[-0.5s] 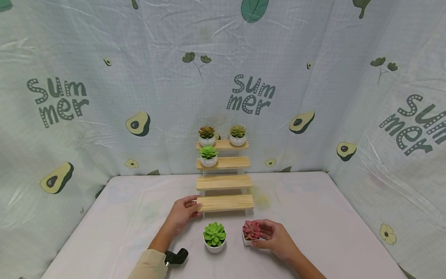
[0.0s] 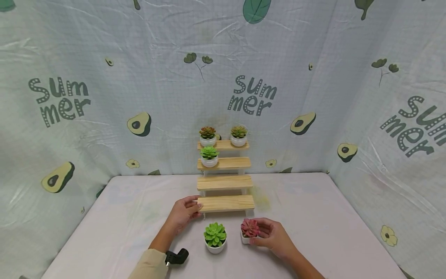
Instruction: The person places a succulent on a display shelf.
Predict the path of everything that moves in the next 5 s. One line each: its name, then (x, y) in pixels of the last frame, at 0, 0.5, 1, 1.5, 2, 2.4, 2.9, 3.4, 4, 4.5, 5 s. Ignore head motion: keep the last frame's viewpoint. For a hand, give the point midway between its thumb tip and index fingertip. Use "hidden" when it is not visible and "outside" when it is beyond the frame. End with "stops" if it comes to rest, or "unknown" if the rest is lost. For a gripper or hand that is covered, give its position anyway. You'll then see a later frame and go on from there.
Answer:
red succulent in square white pot: (249, 230) (248, 225) (248, 213) (247, 204) (247, 194) (248, 185) (248, 173) (245, 163) (242, 157) stops
right hand: (246, 231) (245, 225) (246, 213) (245, 205) (244, 195) (246, 185) (246, 173) (243, 163) (241, 156) stops

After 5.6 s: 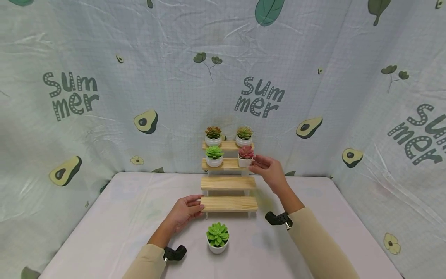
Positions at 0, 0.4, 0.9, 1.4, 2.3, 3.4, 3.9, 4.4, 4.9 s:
right hand: (249, 161) (251, 176) (239, 206) (230, 224) (213, 233) stops

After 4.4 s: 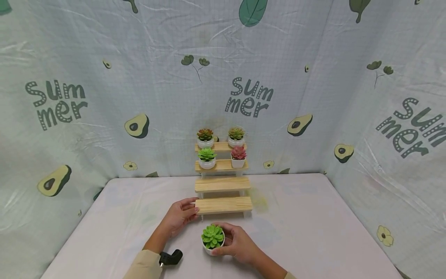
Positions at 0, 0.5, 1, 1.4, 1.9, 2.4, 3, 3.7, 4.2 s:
large green succulent in round white pot: (213, 239) (213, 239) (214, 237) (216, 226) (216, 212) (212, 200) (212, 187) (210, 179) (208, 177)
right hand: (207, 238) (208, 237) (209, 236) (212, 225) (211, 211) (208, 198) (209, 186) (208, 176) (207, 176)

